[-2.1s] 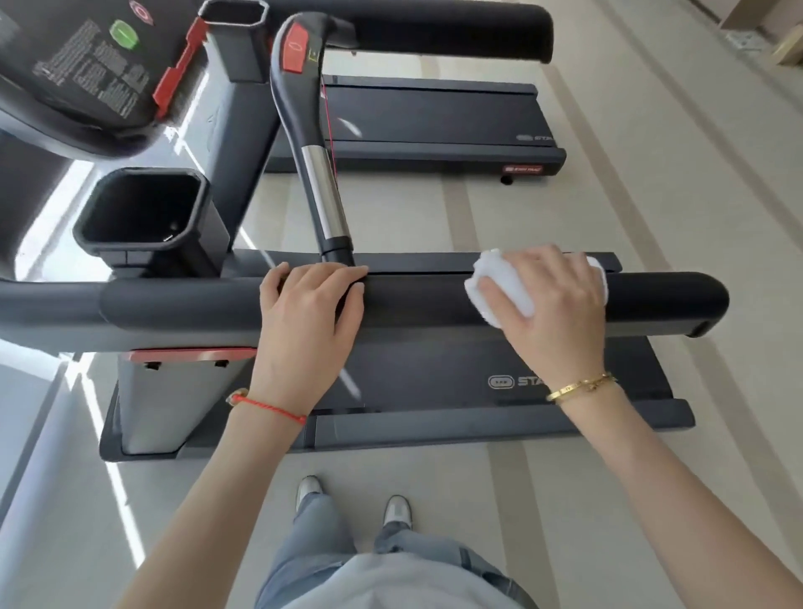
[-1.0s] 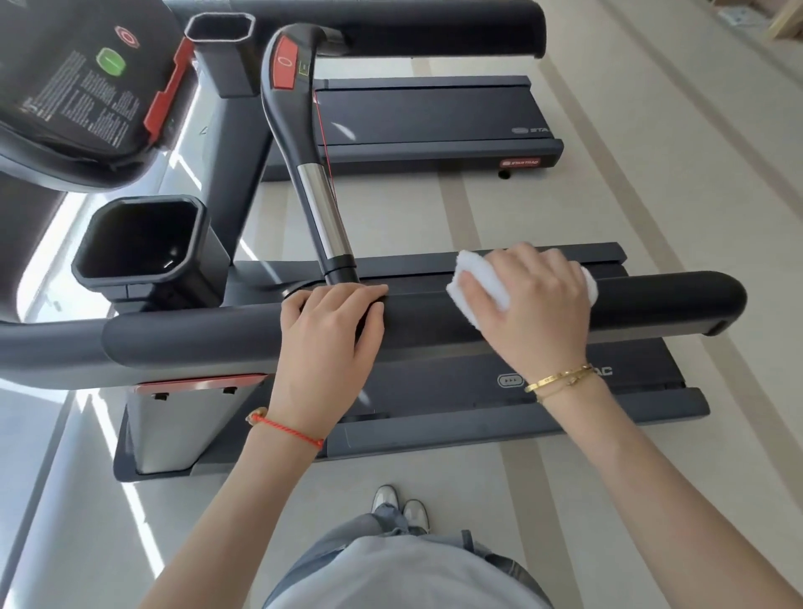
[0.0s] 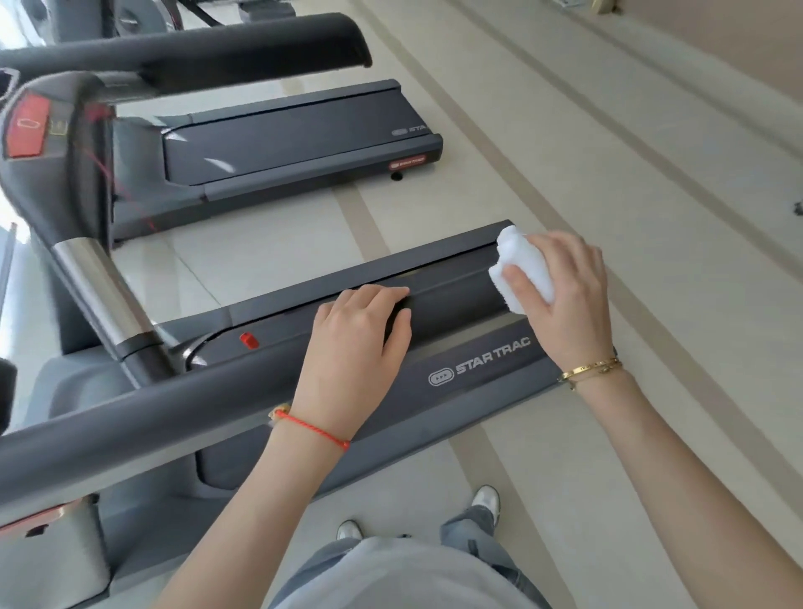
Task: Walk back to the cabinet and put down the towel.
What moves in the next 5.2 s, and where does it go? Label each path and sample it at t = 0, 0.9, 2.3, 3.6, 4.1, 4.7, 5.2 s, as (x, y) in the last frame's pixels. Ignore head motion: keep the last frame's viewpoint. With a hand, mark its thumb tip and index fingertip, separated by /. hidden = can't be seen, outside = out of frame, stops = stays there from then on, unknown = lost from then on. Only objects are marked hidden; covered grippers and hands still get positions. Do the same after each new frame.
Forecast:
white folded towel: (524, 269) outside outside outside outside outside outside
left hand: (400, 311)/(404, 294) (727, 308)/(732, 295) outside outside outside outside outside
right hand: (511, 262)/(521, 248) outside outside outside outside outside outside

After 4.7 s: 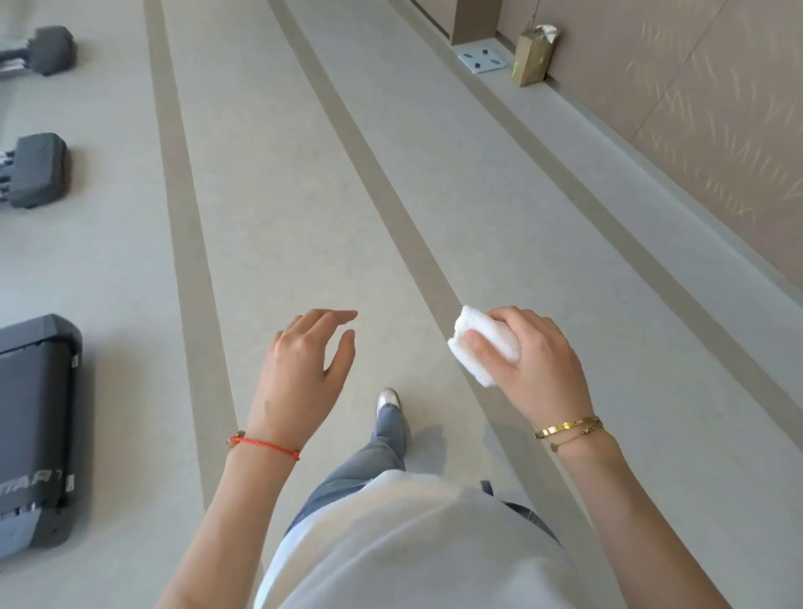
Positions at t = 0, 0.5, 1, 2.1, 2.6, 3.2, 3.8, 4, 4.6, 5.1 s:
white folded towel: (486, 343) (467, 130) (472, 6) outside outside outside outside outside outside outside
left hand: (346, 337)/(353, 320) (369, 111)/(375, 107) (404, 1)/outside outside outside outside outside outside outside outside
right hand: (473, 334)/(486, 330) (457, 121)/(467, 127) outside/(473, 8) outside outside outside outside outside outside outside

